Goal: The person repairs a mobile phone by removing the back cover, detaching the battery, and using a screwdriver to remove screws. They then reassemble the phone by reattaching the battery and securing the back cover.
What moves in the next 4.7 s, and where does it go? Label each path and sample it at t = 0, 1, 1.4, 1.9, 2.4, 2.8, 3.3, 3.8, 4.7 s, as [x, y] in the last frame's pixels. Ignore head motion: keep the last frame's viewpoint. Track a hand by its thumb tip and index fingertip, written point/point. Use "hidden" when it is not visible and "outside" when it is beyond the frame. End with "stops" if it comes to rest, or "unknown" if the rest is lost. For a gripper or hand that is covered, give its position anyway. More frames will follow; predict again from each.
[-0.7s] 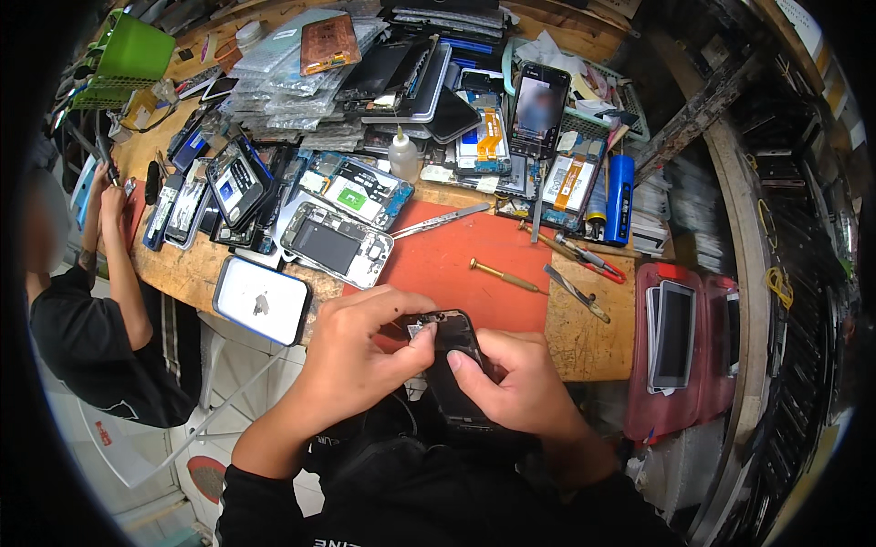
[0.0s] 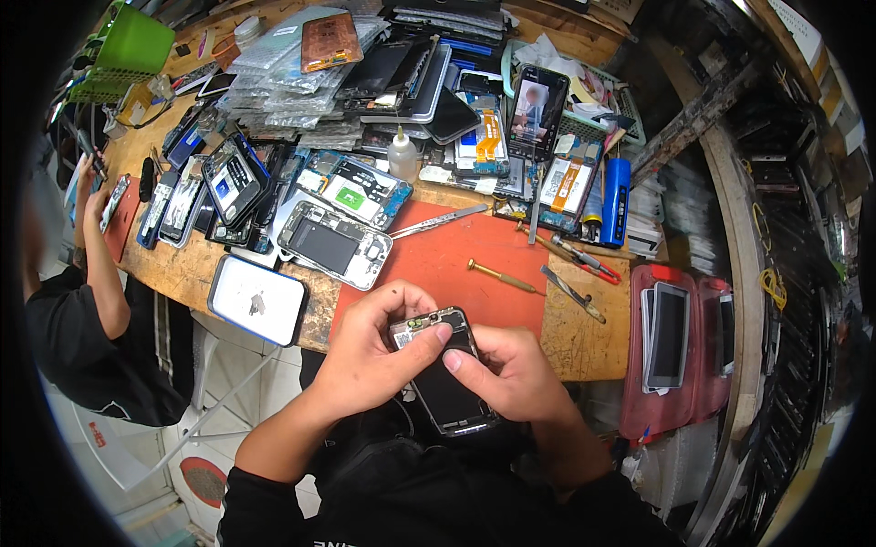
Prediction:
black phone display panel: [442, 372] [512, 288] [509, 284] [509, 281] [529, 265] [468, 293] [455, 301] [447, 306] [454, 301]
open silver phone body with black battery: [334, 245] [332, 249] [333, 248] [339, 249] [445, 332] stops
left hand: [446, 331]/[434, 322] [308, 269]/[321, 209] [300, 280]/[339, 216] [307, 281]/[339, 211] [409, 365]/[436, 299] [406, 336]/[414, 322] [406, 339]/[429, 315] [402, 343]/[431, 316] [398, 351]/[430, 315]
right hand: [442, 357]/[439, 361] [539, 304]/[540, 299] [535, 313]/[539, 299] [537, 306]/[539, 292] [565, 289]/[567, 271] [513, 302]/[508, 290] [496, 313]/[495, 301] [496, 317]/[494, 305] [499, 316]/[498, 299]

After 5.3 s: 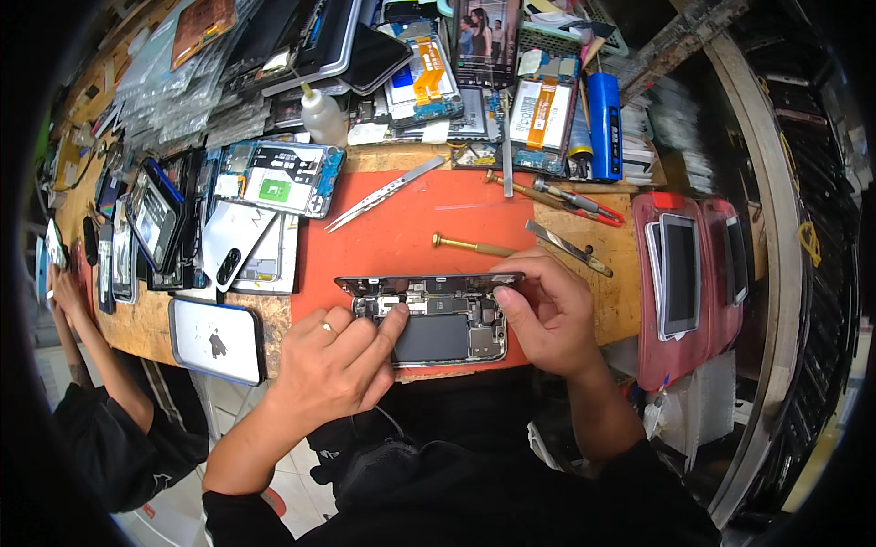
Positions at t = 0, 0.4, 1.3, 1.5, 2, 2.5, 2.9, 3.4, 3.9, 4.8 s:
left hand: [375, 358]/[397, 308] [374, 358]/[397, 309] [388, 356]/[406, 315] [391, 352]/[410, 310] [379, 353]/[394, 317] [386, 348]/[403, 321] [387, 352]/[405, 319] [392, 359]/[411, 319] [450, 348]/[462, 305] [446, 345]/[459, 304]

